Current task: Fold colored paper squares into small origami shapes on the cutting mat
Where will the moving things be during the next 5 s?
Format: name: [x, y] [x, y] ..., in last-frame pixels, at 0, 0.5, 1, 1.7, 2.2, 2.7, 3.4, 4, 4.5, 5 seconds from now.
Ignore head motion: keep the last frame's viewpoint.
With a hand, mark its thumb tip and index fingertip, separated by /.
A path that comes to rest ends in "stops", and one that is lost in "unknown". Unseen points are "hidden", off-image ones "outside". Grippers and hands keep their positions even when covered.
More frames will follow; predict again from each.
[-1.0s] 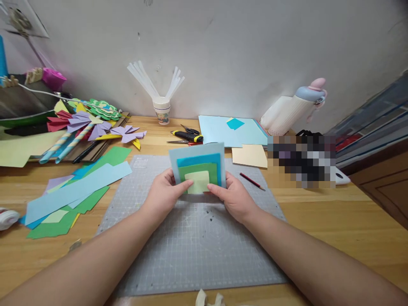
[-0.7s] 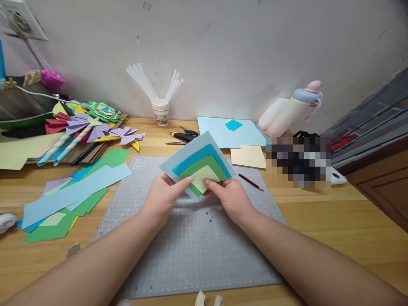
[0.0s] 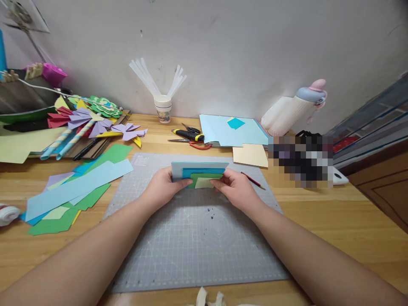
stack of blue and green paper squares: [200, 173] [200, 173] [205, 156] [203, 170] [195, 164] [189, 163] [182, 157] stops
small light green paper square: [204, 183] [204, 183] [202, 175] [190, 180] [184, 173] [179, 171] [172, 165] stops
left hand: [191, 178]/[191, 172] [193, 179]/[192, 175] [197, 175]/[194, 182] [186, 181]/[183, 185] [180, 171]/[175, 158] [175, 171]/[172, 166] [165, 164]/[166, 166] [173, 167]/[172, 168] [172, 167]/[172, 168] [177, 170]/[173, 168]
right hand: [212, 182]/[212, 182] [211, 184]/[210, 183] [210, 174]/[208, 178] [213, 180]/[210, 179] [210, 174]/[210, 162] [210, 173]/[208, 167] [211, 176]/[207, 171] [219, 256]/[206, 244] unknown

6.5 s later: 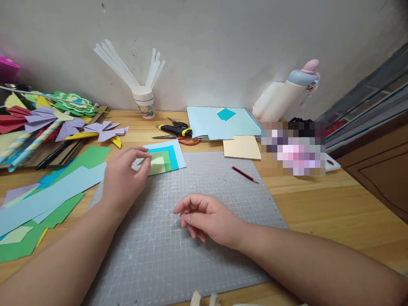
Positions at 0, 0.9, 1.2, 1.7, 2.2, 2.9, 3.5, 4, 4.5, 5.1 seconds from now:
small light green paper square: [155, 165] [191, 193] stops
smartphone: [300, 156] [300, 156] [300, 156] [300, 156] [300, 156] [300, 156] [300, 156] [296, 151] [295, 151] [288, 154]
left hand: [148, 159]/[149, 162] [182, 186]/[179, 170] [182, 187]/[181, 173] stops
right hand: [183, 220]/[176, 214] [198, 183]/[197, 175] [198, 182]/[197, 176] [197, 185]/[196, 177] [196, 185]/[196, 177] [196, 185]/[196, 177] [202, 184]/[201, 179] [289, 134]/[286, 142] [295, 143]/[293, 138] [288, 147]/[284, 141]

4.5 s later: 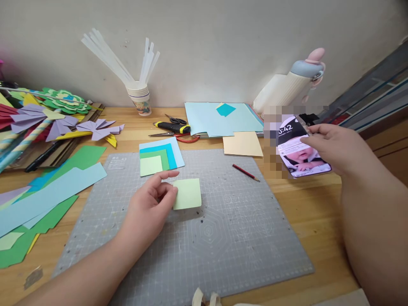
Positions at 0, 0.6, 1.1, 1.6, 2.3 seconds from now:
smartphone: [299, 148] [292, 151] [292, 152] [300, 149] [294, 147]
right hand: [299, 139]/[297, 134] [292, 143]/[288, 137] [296, 146]/[287, 140] [295, 135]/[295, 135] [245, 156]/[241, 144]

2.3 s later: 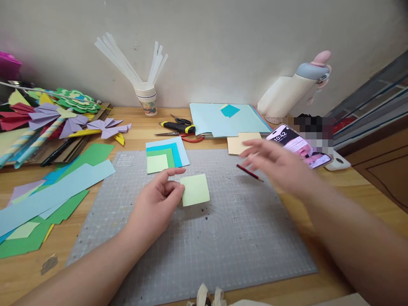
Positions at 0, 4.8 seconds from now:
small light green paper square: [195, 190] [183, 213]
right hand: [250, 155]/[246, 144] [202, 204]/[198, 209]

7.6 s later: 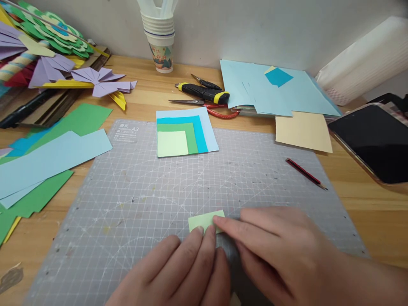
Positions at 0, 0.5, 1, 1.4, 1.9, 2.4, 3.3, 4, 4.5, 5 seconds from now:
right hand: [242, 239]/[215, 225] [248, 248]/[221, 237] [242, 251]/[217, 242] [242, 253]/[221, 249] [238, 253]/[221, 250] [239, 253]/[218, 248] [235, 252]/[225, 254] [239, 258]/[227, 260] [249, 257]/[234, 250] [244, 248]/[241, 259]

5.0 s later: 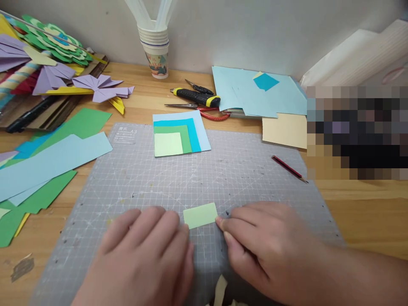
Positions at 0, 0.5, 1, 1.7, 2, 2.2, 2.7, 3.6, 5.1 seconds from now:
small light green paper square: [200, 215] [205, 219] [217, 234] [204, 220] stops
left hand: [185, 243]/[184, 242] [192, 227]/[189, 235] [193, 225]/[199, 239] [197, 230]/[194, 241] [195, 219]/[189, 227] [194, 222]/[199, 223] [183, 239]/[202, 227] [184, 239]/[202, 229] [176, 247]/[182, 248]
right hand: [230, 232]/[229, 244] [217, 229]/[212, 212] [227, 233]/[224, 241] [218, 227]/[218, 235] [214, 209]/[220, 215] [214, 209]/[218, 213] [218, 207]/[217, 214] [218, 207]/[215, 211] [228, 233]/[233, 247]

